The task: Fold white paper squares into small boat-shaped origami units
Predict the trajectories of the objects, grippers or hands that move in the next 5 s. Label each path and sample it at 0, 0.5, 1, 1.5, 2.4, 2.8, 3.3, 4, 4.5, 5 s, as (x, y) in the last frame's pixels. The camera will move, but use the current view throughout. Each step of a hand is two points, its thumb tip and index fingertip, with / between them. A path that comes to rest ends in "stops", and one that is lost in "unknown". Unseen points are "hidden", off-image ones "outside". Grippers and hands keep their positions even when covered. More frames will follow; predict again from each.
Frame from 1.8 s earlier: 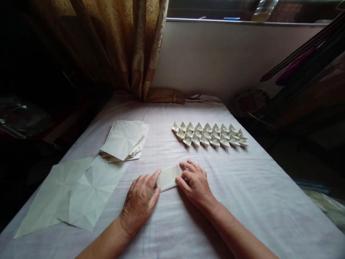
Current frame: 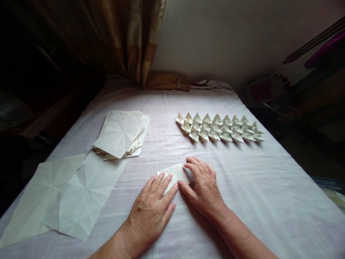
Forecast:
left hand: (174, 202)/(179, 185) (174, 204)/(180, 188) (155, 209)/(166, 195) (152, 195)/(159, 180) (151, 188)/(160, 178) (158, 202)/(165, 188) (159, 185)/(161, 171) (160, 186)/(167, 178) (153, 188)/(166, 178) (156, 188)/(167, 177)
right hand: (182, 179)/(183, 167) (187, 177)/(189, 162) (186, 177)/(188, 162) (186, 177)/(188, 162) (166, 224)/(159, 196) (169, 220)/(165, 190) (182, 202)/(184, 177) (174, 191)/(172, 191) (170, 191)/(165, 186) (173, 186)/(171, 185)

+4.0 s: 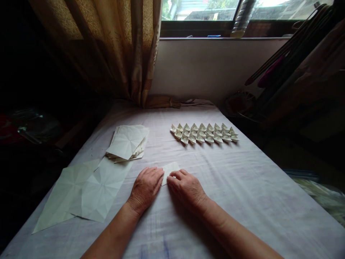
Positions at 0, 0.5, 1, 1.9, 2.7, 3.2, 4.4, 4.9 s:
small folded white paper: (169, 172) (169, 170) (168, 171) (175, 183) (176, 179) stops
left hand: (160, 179)/(165, 173) (154, 180)/(164, 172) (157, 180)/(165, 171) (169, 191)/(172, 191) (170, 183)/(171, 174) (174, 187)/(178, 180) (175, 188)/(180, 182) (176, 190)/(180, 181)
right hand: (171, 182)/(170, 183) (168, 181)/(164, 179) (170, 177)/(169, 178) (184, 188)/(180, 189) (181, 178)/(184, 184) (181, 177)/(184, 183) (190, 183)/(186, 183) (186, 189)/(180, 184)

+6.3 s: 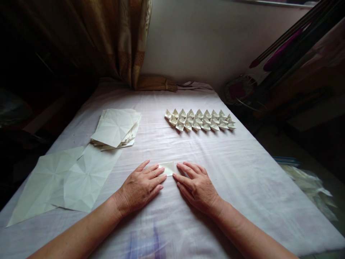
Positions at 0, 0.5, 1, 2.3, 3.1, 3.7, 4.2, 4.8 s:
small folded white paper: (168, 169) (163, 169) (163, 170) (167, 169) (168, 170) (165, 171) (163, 153) (161, 151)
left hand: (161, 186)/(167, 178) (155, 187)/(161, 180) (155, 188)/(161, 180) (164, 178)/(168, 168) (165, 175)/(170, 165) (162, 176)/(162, 167) (159, 157)/(161, 147) (159, 156)/(164, 153)
right hand: (178, 182)/(172, 175) (167, 195)/(161, 174) (174, 196)/(168, 173) (169, 191)/(166, 169) (167, 179)/(169, 162) (174, 192)/(168, 178) (165, 159)/(165, 149) (166, 163)/(162, 150)

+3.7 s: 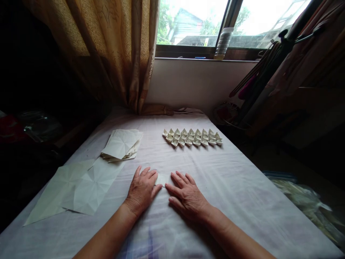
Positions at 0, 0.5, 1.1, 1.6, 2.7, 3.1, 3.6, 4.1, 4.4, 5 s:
small folded white paper: (161, 180) (161, 165) (159, 163) (161, 164) (162, 165) (162, 165) (162, 166) (162, 164) (160, 167) (159, 167)
left hand: (159, 184)/(159, 176) (157, 168)/(159, 160) (157, 167)/(161, 165) (155, 166)/(159, 161) (155, 166)/(158, 161) (155, 167)/(158, 161) (157, 167)/(159, 157) (156, 165)/(160, 166) (154, 173)/(158, 172) (156, 176)/(160, 173)
right hand: (169, 199)/(165, 186) (162, 170)/(162, 161) (163, 173)/(160, 162) (167, 178)/(164, 167) (168, 180)/(164, 170) (170, 174)/(168, 164) (170, 171)/(167, 162) (168, 172)/(164, 167) (167, 173)/(164, 167) (168, 171)/(166, 170)

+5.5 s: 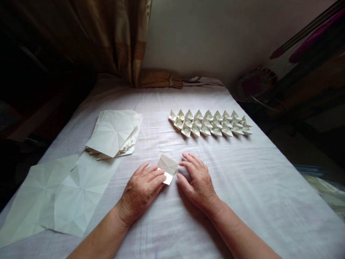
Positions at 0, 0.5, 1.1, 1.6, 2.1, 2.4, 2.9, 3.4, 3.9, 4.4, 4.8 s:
left hand: (163, 183)/(167, 179) (167, 183)/(168, 185) (159, 181)/(164, 177) (161, 176)/(162, 165) (162, 175)/(161, 163) (162, 174)/(162, 170) (162, 176)/(161, 173) (164, 177)/(159, 172) (155, 176)/(154, 172) (173, 197)/(176, 176) (159, 199)/(165, 177)
right hand: (181, 174)/(179, 167) (177, 183)/(174, 184) (178, 183)/(176, 185) (176, 180)/(177, 184) (177, 179)/(177, 171) (176, 179)/(175, 178) (173, 178)/(175, 181) (175, 179)/(178, 181) (176, 179)/(178, 181) (176, 179)/(178, 182) (176, 179)/(178, 177)

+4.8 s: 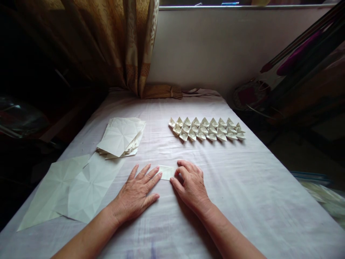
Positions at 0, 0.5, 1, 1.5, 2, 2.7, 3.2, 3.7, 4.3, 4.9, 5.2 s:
small folded white paper: (166, 173) (165, 173) (165, 174) (168, 171) (165, 172) (165, 172) (165, 172) (159, 169) (158, 170) stops
left hand: (157, 195)/(164, 175) (162, 177)/(163, 164) (156, 174)/(161, 178) (158, 176)/(165, 175) (156, 182)/(162, 180) (154, 185)/(162, 183) (153, 186)/(162, 184) (155, 187)/(161, 185) (150, 187)/(160, 184) (146, 184)/(158, 178) (146, 185)/(158, 178)
right hand: (174, 177)/(175, 176) (176, 177)/(174, 169) (177, 177)/(174, 174) (180, 175)/(174, 172) (175, 178)/(172, 182) (173, 180)/(169, 182) (172, 179)/(168, 180) (163, 174)/(158, 174) (164, 178)/(162, 166) (163, 179)/(160, 167) (165, 177)/(161, 165)

